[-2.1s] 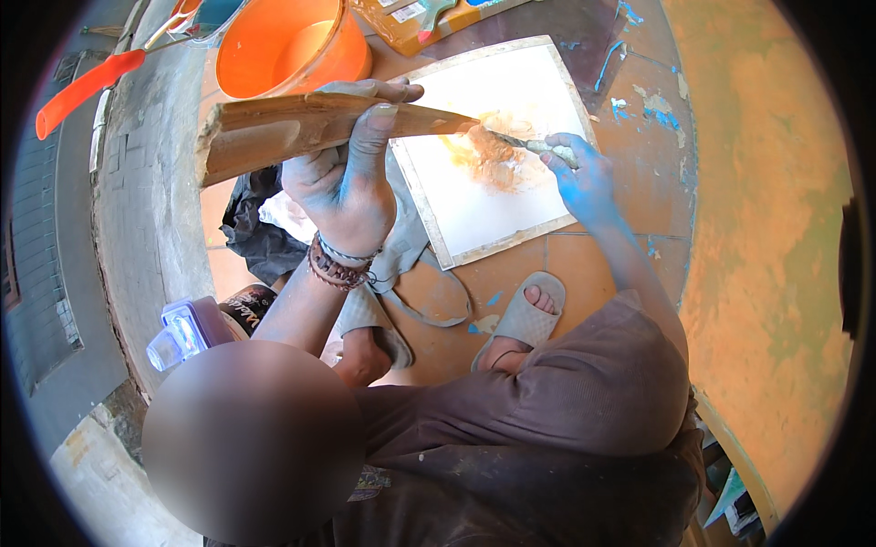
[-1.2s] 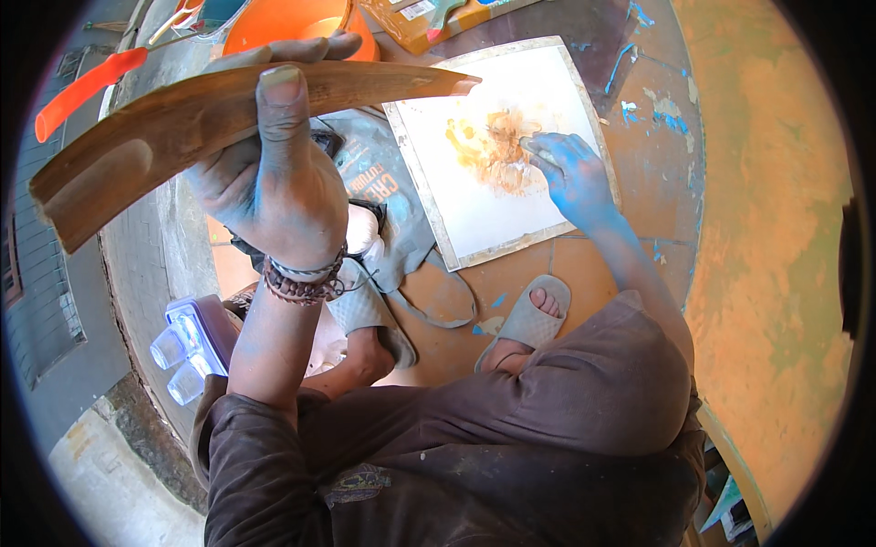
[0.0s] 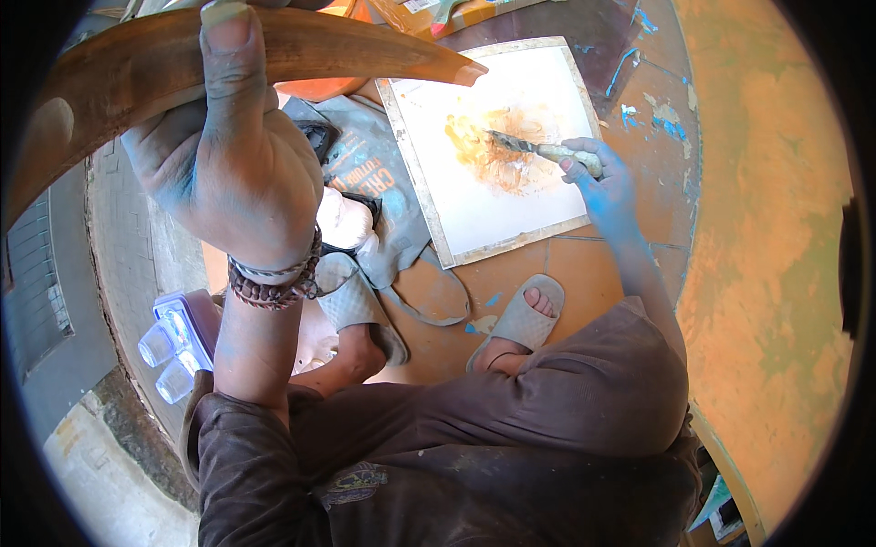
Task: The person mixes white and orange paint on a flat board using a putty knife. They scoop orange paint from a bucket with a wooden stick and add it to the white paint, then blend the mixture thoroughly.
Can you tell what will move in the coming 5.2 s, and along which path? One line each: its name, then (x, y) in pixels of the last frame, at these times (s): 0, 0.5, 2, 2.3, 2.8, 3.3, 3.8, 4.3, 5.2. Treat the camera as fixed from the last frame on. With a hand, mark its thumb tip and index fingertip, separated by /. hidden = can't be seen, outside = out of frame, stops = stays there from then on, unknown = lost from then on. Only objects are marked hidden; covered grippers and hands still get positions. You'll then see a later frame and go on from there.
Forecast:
split bamboo stick: (226, 55) (257, 36) (249, 51) (238, 51) (224, 84) (367, 82) (280, 77) (295, 78) (336, 33)
putty knife: (542, 150) (572, 156) (489, 142) (518, 189) (478, 185) (537, 179) (528, 154) (542, 155) (575, 157)
left hand: (213, 28)/outside (245, 14)/outside (234, 20)/outside outside (209, 9)/outside outside (256, 10)/outside (276, 1)/outside outside
right hand: (565, 163)/(567, 147) (601, 158)/(601, 152) (515, 165)/(494, 158) (544, 211)/(526, 203) (510, 207)/(494, 203) (545, 190)/(546, 173) (535, 151)/(534, 137) (549, 151)/(547, 139) (593, 157)/(599, 148)

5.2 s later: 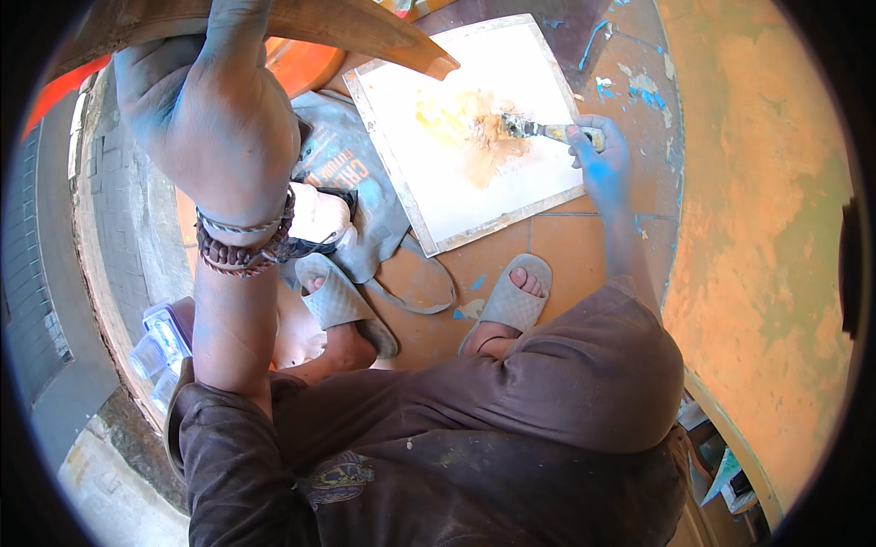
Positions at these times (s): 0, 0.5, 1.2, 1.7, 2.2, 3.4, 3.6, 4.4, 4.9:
split bamboo stick: (260, 16) (221, 35) (217, 26) (281, 33) (192, 16) (172, 23) (128, 58) hidden (249, 87)
putty knife: (550, 131) (518, 119) (522, 126) (529, 129) (497, 136) (515, 136) (517, 131) (538, 131) (538, 132)
left hand: outside outside (204, 4)/outside (303, 19)/outside outside unknown
right hand: (568, 129)/(575, 120) (522, 119)/(524, 107) (537, 133)/(541, 121) (532, 133)/(541, 113) (505, 143)/(506, 128) (524, 139)/(531, 124) (534, 134)/(542, 120) (560, 133)/(570, 121) (563, 140)/(571, 129)

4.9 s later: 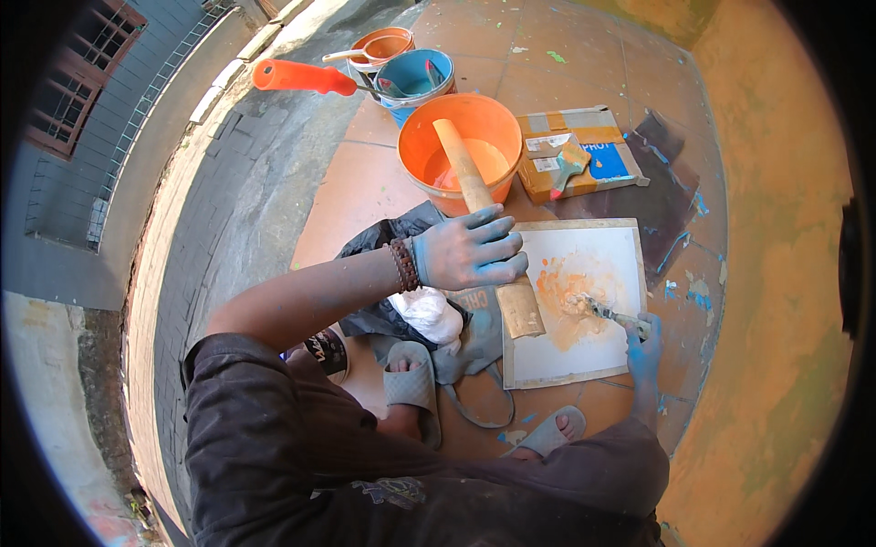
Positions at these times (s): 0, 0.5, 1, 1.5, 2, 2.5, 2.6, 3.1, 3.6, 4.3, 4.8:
split bamboo stick: (486, 219) (480, 210) (454, 156) (484, 212) (439, 110) (421, 106) (424, 102) (421, 99) (393, 124) (405, 107) (404, 97)
left hand: (501, 268)/(522, 258) (498, 245)/(508, 213) (475, 178)/(483, 157) (501, 270)/(522, 257) (451, 139)/(465, 130) (427, 136)/(442, 122) (426, 133)/(441, 119) (417, 131)/(434, 113) (379, 135)/(396, 122) (395, 143)/(387, 126) (393, 128)/(385, 116)
right hand: (630, 326)/(638, 318) (632, 327)/(641, 320) (631, 326)/(642, 319) (632, 332)/(640, 326) (633, 334)/(642, 327) (635, 336)/(644, 331) (634, 335)/(643, 330) (632, 335)/(642, 330) (609, 325)/(621, 312) (615, 319)/(626, 308) (615, 328)/(625, 317)

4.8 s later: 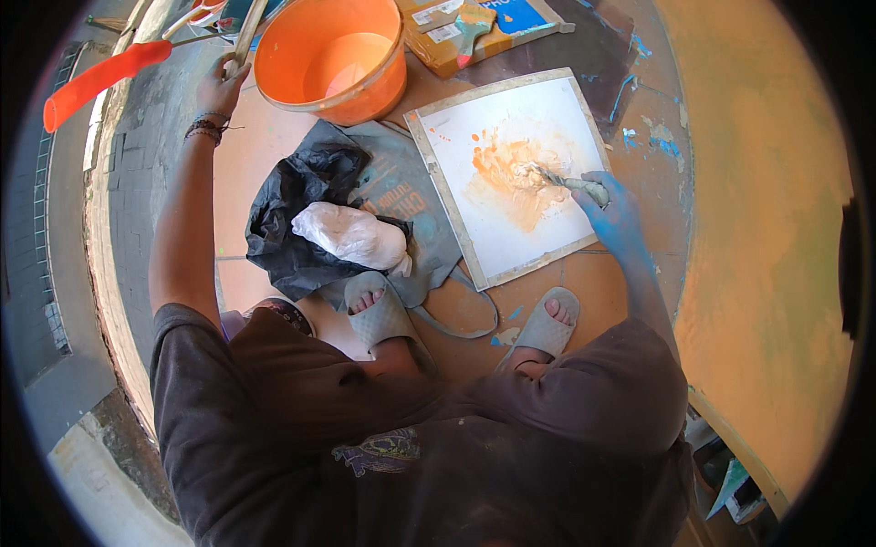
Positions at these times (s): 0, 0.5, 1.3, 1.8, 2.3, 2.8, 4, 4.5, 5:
split bamboo stick: (250, 27) (221, 85) stops
putty knife: (571, 183) (581, 186) (485, 152) (488, 131) (514, 173) (557, 174) (573, 189) (611, 174) (580, 171)
left hand: (248, 64)/(236, 56) (304, 79)/(302, 69) (447, 205)/(435, 203) (444, 206)/(437, 204) (443, 204)/(434, 202) (449, 196)/(431, 201) (445, 198)/(429, 203) (442, 197)/(429, 206) (438, 200)/(425, 208)
right hand: (579, 194)/(587, 178) (589, 199)/(594, 189) (505, 158)/(501, 158) (499, 131)/(494, 124) (534, 181)/(522, 172) (580, 191)/(566, 175) (587, 189)/(582, 189) (627, 175)/(624, 168) (593, 167)/(589, 168)

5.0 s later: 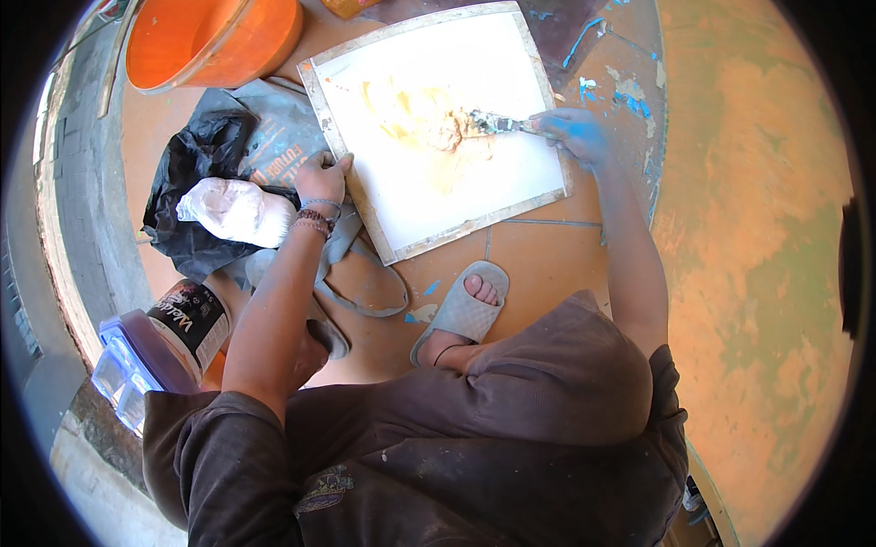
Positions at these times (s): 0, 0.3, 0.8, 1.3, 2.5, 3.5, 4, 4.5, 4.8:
putty knife: (520, 126) (548, 115) (516, 118) (495, 149) (468, 159) (485, 158) (470, 209) (469, 113) (454, 135)
right hand: (536, 122)/(533, 122) (567, 115)/(563, 110) (532, 122)/(531, 112) (505, 179)/(509, 151) (476, 180)/(476, 159) (507, 166)/(502, 187) (491, 212)/(483, 221) (479, 118)/(484, 109) (466, 147)/(470, 138)

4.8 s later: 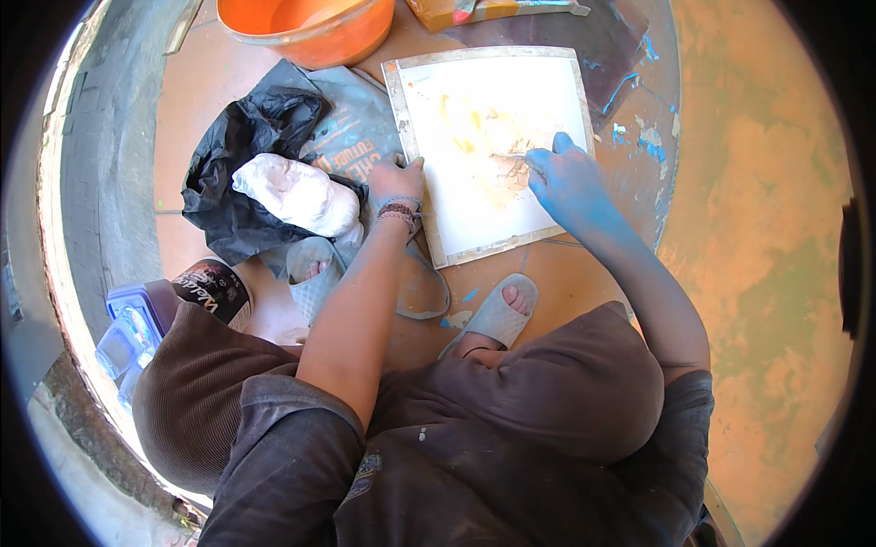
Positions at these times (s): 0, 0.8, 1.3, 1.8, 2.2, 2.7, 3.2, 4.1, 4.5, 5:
putty knife: (524, 159) (496, 160) (533, 158) (539, 195) (535, 209) (541, 210) (550, 230) (539, 204) (555, 209) (540, 260)
left hand: (422, 164)/(405, 168) (421, 162)/(404, 165) (417, 160)/(400, 163) (416, 159)/(398, 160) (413, 158)/(395, 158) (414, 158)/(396, 160) (412, 159)/(394, 160) (414, 161)/(396, 163) (411, 148)/(414, 146) (401, 142)/(405, 157)
right hand: (534, 171)/(535, 163) (509, 173)/(510, 162) (537, 170)/(536, 152) (542, 217)/(540, 193) (537, 237)/(539, 217) (559, 222)/(549, 212) (559, 254)/(560, 231) (546, 227)/(544, 218) (556, 235)/(558, 220) (537, 280)/(554, 267)

